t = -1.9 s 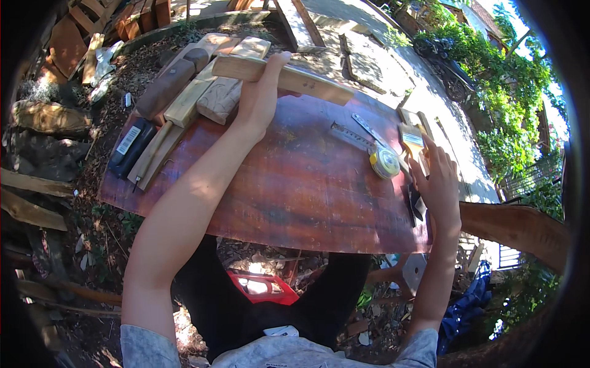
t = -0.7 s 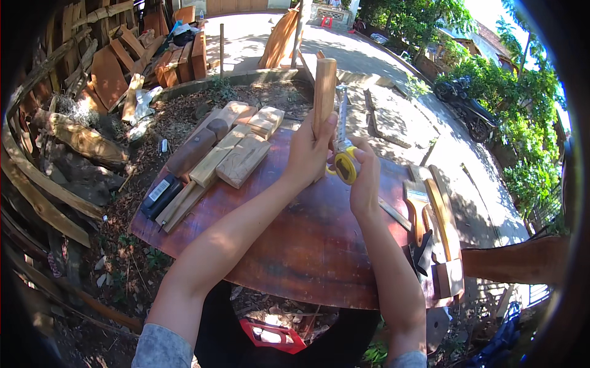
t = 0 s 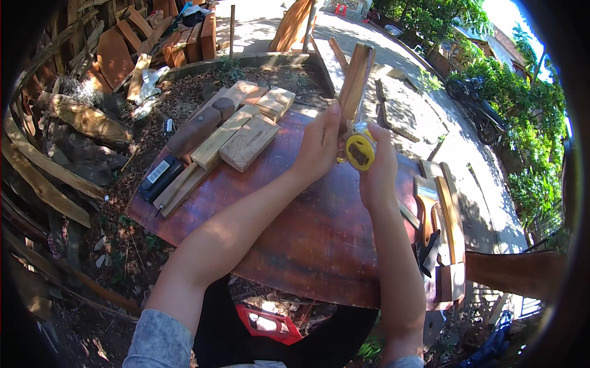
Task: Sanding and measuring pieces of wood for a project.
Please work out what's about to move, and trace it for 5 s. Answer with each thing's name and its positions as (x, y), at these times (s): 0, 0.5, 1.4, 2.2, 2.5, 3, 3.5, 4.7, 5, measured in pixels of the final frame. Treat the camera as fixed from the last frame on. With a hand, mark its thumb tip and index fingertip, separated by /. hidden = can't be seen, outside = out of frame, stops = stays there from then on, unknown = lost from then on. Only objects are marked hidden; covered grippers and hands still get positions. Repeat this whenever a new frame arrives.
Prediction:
light wooden plank: (351, 95) (312, 95) (309, 102) (289, 102) (285, 102) (287, 106) (286, 106) (289, 102) (289, 100)
yellow tape measure: (360, 150) (335, 164) (337, 166) (335, 168) stops
left hand: (336, 104)/(349, 132) (302, 92)/(330, 111) (307, 92)/(329, 117) (269, 85)/(304, 102) (265, 86)/(300, 100) (265, 95)/(307, 104) (265, 96)/(306, 104) (273, 92)/(313, 104) (272, 92)/(312, 100)
right hand: (375, 123)/(351, 128) (339, 137)/(329, 144) (341, 139)/(336, 146) (333, 149)/(327, 156) (331, 151)/(327, 162) (334, 147)/(329, 161) (332, 150)/(325, 157) (332, 149)/(331, 167) (331, 148)/(330, 167)

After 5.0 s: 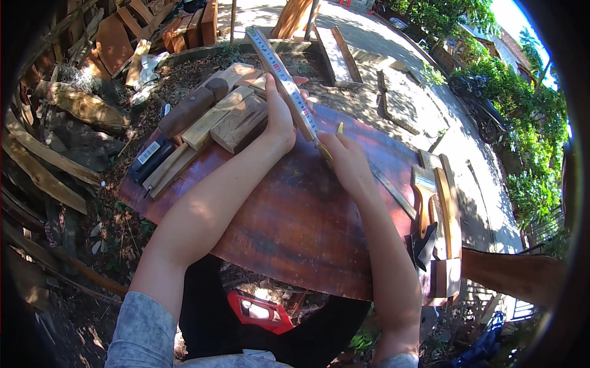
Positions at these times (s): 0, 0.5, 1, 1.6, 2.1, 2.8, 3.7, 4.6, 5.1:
left hand: (267, 74)/(308, 83) (287, 72)/(300, 86) (282, 74)/(292, 76) (286, 74)/(294, 76) (287, 76)/(294, 80) (289, 76)/(298, 82) (291, 78)/(298, 85) (286, 76)/(296, 83) unknown
right hand: (325, 132)/(325, 152) (333, 128)/(324, 140) (334, 129)/(324, 138) (333, 129)/(323, 137) (333, 123)/(334, 137) (334, 124)/(343, 132) (333, 125)/(340, 132) (328, 126)/(328, 139) (327, 126)/(327, 141)

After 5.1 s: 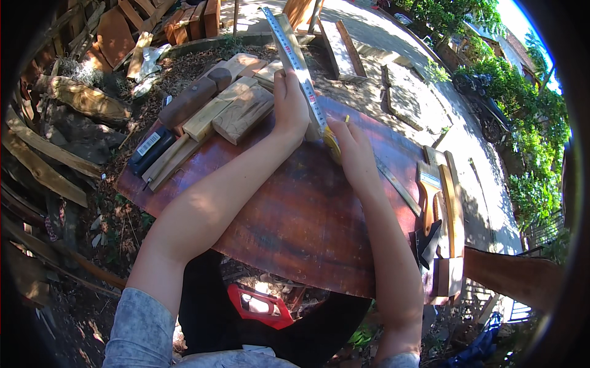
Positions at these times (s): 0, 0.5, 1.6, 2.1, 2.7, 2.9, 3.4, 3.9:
light wooden plank: (299, 76) (298, 76) (298, 76) (288, 75) (275, 65) (290, 67) (295, 72) (294, 69)
right hand: (333, 119)/(332, 134) (332, 119)/(332, 133) (331, 118)/(335, 132) (333, 118)/(334, 132) (345, 117)/(334, 124) (352, 115)/(341, 122) (349, 114)/(337, 125) (348, 115)/(337, 125)

